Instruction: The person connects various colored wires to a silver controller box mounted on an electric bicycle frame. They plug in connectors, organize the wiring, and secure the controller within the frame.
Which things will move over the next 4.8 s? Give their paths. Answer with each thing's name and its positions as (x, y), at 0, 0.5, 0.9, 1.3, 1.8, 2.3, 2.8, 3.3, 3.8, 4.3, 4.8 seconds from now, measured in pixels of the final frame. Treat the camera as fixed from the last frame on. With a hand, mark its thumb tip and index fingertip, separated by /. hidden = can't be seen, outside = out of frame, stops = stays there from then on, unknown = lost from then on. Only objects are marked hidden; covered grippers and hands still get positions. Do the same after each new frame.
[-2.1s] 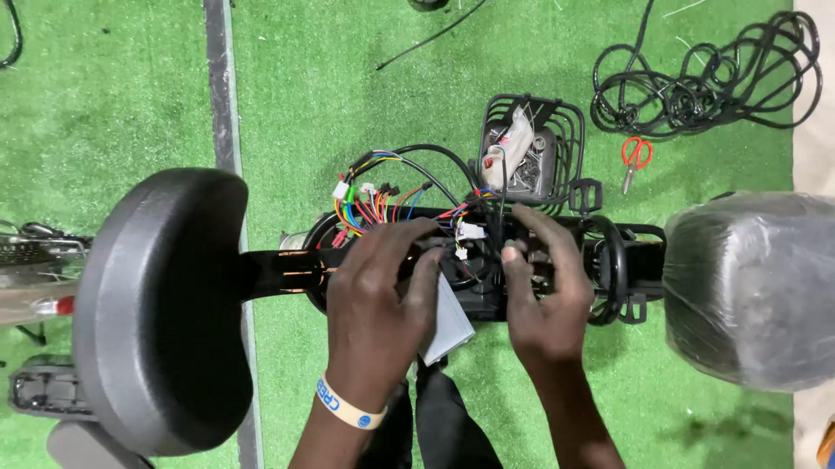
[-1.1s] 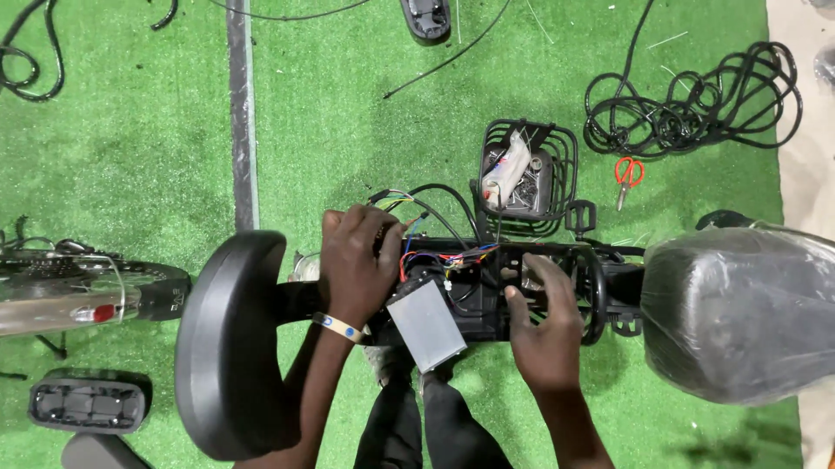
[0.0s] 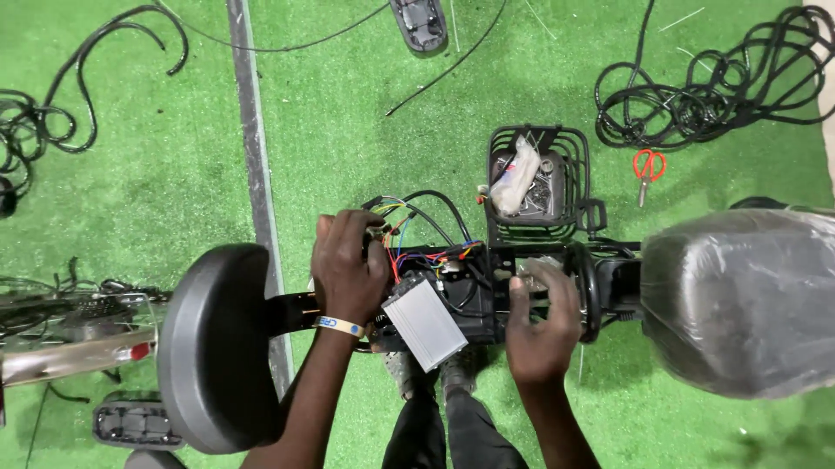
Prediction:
bundle of colored controller wires: (393, 248) (386, 250) (386, 249) (379, 251) (374, 249) (381, 254) (384, 253) (383, 257) (386, 259) stops
left hand: (372, 237)/(380, 226) (355, 236)/(358, 216) (349, 231)/(356, 214) (345, 234)/(351, 215) (345, 238)/(347, 210) (347, 230)/(348, 207) (342, 231)/(350, 209) (338, 235)/(347, 205) (341, 248)/(344, 207) (323, 215)/(333, 203) (337, 222)/(339, 208)
right hand: (516, 282)/(529, 267) (443, 209)/(426, 190) (414, 226)/(400, 208) (434, 232)/(428, 215) (405, 243)/(401, 231) (367, 228)/(369, 217) (425, 241)/(426, 219) (426, 249)/(414, 243) (443, 269)/(434, 260) stops

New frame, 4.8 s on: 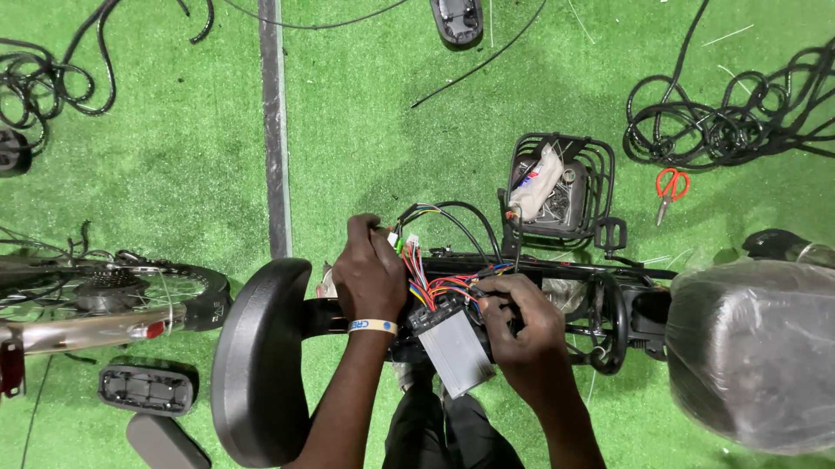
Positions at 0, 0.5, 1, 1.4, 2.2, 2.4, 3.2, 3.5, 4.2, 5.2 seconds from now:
bundle of colored controller wires: (421, 279) (418, 274) (418, 276) (425, 277) (436, 287) (446, 280) (424, 273) (424, 273) (422, 250) (447, 265)
black cable with red and white plugs: (510, 218) (510, 218) (510, 218) (510, 218) (510, 218) (510, 218) (510, 218) (510, 218) (510, 218) (517, 269)
left hand: (374, 235)/(377, 221) (365, 248)/(375, 222) (370, 238)/(379, 228) (373, 235)/(378, 227) (401, 238)/(398, 241) (441, 249)/(432, 255) (507, 351)/(516, 315) (514, 335)/(511, 304) (494, 275)/(498, 260) (439, 249)/(423, 232)
right hand: (487, 301)/(477, 291) (470, 296)/(458, 274) (406, 249)/(402, 231) (451, 258)/(465, 229) (447, 336)/(446, 335) (463, 347)/(462, 324) (560, 326)/(549, 309) (565, 308)/(548, 299) (533, 254)/(554, 233) (519, 284)/(511, 283)

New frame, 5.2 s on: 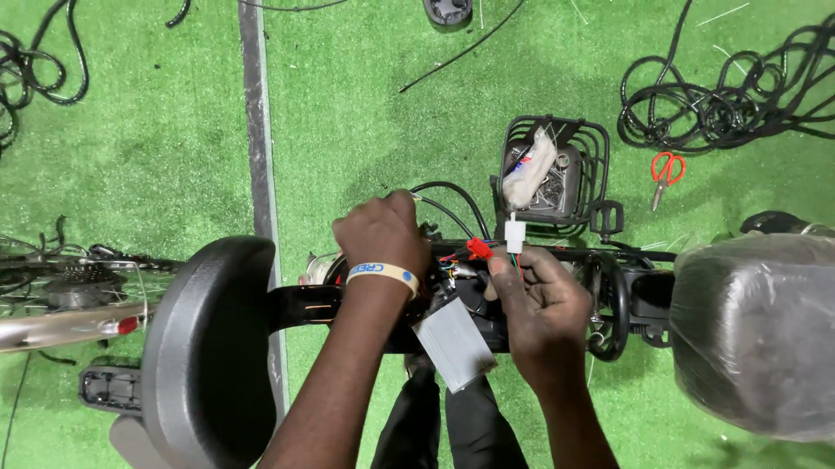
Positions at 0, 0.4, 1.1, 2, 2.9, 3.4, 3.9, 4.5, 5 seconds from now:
bundle of colored controller wires: (428, 250) (434, 242) (426, 259) (423, 260) (424, 257) (415, 254) (405, 255) (399, 253) (393, 261)
black cable with red and white plugs: (498, 248) (503, 244) (510, 258) (496, 267) (484, 271) (476, 271) (488, 271) (493, 283) (485, 286)
left hand: (417, 231)/(400, 213) (423, 246)/(423, 228) (458, 286)/(436, 234) (435, 263)/(443, 261) (438, 262)/(438, 262) (423, 256)/(429, 256) (441, 278)/(429, 257) (433, 274)/(418, 255) (430, 290)/(424, 274)
right hand: (499, 262)/(491, 263) (498, 257)/(487, 239) (492, 257)/(492, 244) (481, 271)/(472, 254) (469, 277)/(466, 263) (466, 283)/(461, 266) (481, 272)/(464, 266) (466, 280)/(456, 268) (463, 288)/(456, 279)

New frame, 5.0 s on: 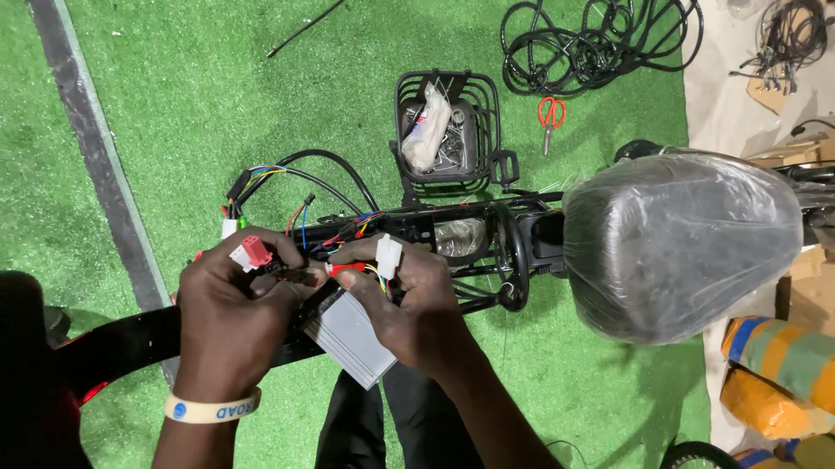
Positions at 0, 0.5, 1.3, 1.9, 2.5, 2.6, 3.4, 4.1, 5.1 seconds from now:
bundle of colored controller wires: (269, 255) (260, 240) (265, 238) (292, 245) (286, 233) (277, 235) (312, 264) (316, 273) (326, 269)
black cable with red and white plugs: (368, 267) (386, 255) (378, 254) (381, 252) (380, 212) (384, 214) (351, 267) (359, 276) (370, 288)
left hand: (313, 282)/(298, 266) (313, 260)/(284, 245) (316, 255)/(289, 266) (324, 258)/(318, 241) (275, 243)/(301, 238) (263, 235)/(287, 222) (314, 257)/(314, 247) (317, 256)/(336, 223) (336, 273)/(345, 265)
right hand: (344, 273)/(336, 264) (362, 261)/(348, 250) (353, 264)/(344, 254) (343, 264)/(345, 248) (402, 231)/(416, 185) (417, 225)/(435, 165) (371, 247)/(358, 227) (376, 255)/(370, 239) (381, 274)/(386, 269)

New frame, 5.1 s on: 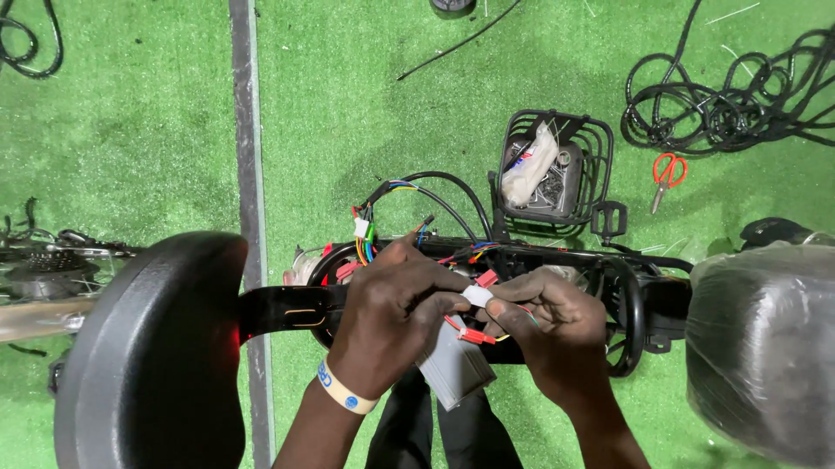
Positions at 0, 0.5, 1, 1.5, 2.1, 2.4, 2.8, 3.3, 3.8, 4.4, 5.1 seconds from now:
silver controller box: (455, 365) (455, 365) (455, 365) (455, 365) (447, 360) (430, 375) (451, 365) (428, 356) stops
bundle of colored controller wires: (454, 289) (448, 284) (443, 286) (428, 274) (391, 257) (372, 259) (400, 241) (385, 271) stops
black cable with red and white plugs: (485, 317) (476, 321) (477, 332) (439, 226) stops
left hand: (461, 295)/(472, 290) (457, 298)/(470, 288) (466, 309)/(472, 307) (411, 285)/(403, 255) (404, 289)/(408, 262) (378, 281)/(391, 266) (438, 266)/(426, 223) (577, 334)/(585, 314) (585, 291)/(596, 279) (562, 273)/(547, 260) (564, 272)/(549, 256)
right hand: (491, 304)/(496, 300) (493, 310)/(493, 302) (489, 321)/(489, 324) (543, 318)/(564, 286) (553, 341)/(562, 317) (548, 345)/(542, 310) (543, 334)/(534, 308) (558, 343)/(561, 295) (562, 345)/(581, 289) (564, 339)/(579, 303) (580, 321)/(596, 297)

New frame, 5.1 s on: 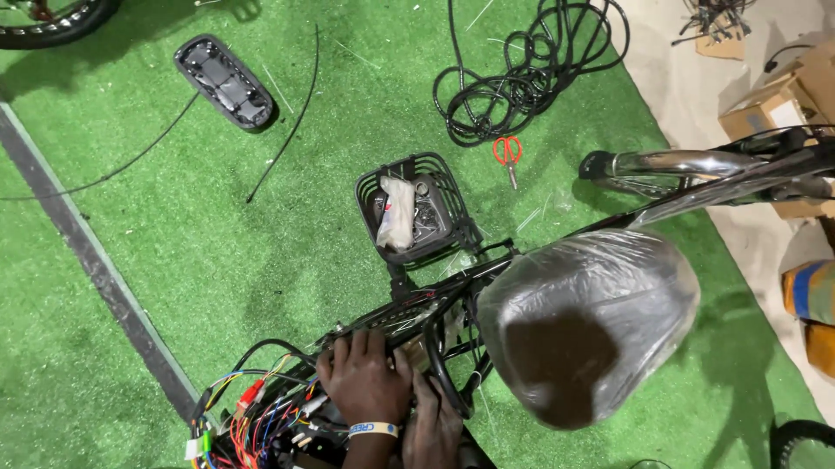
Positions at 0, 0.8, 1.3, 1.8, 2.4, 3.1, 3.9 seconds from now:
left hand: (399, 352)/(382, 346) (398, 355)/(383, 356) (401, 363)/(387, 364) (414, 383)/(398, 382) (410, 371)/(394, 366) (402, 369)/(392, 371) (398, 367)/(387, 358)
right hand: (416, 397)/(418, 371) (425, 422)/(423, 381) (428, 433)/(424, 393) (434, 435)/(430, 394) (431, 402)/(426, 372) (416, 405)/(414, 372) (410, 382)/(410, 377)

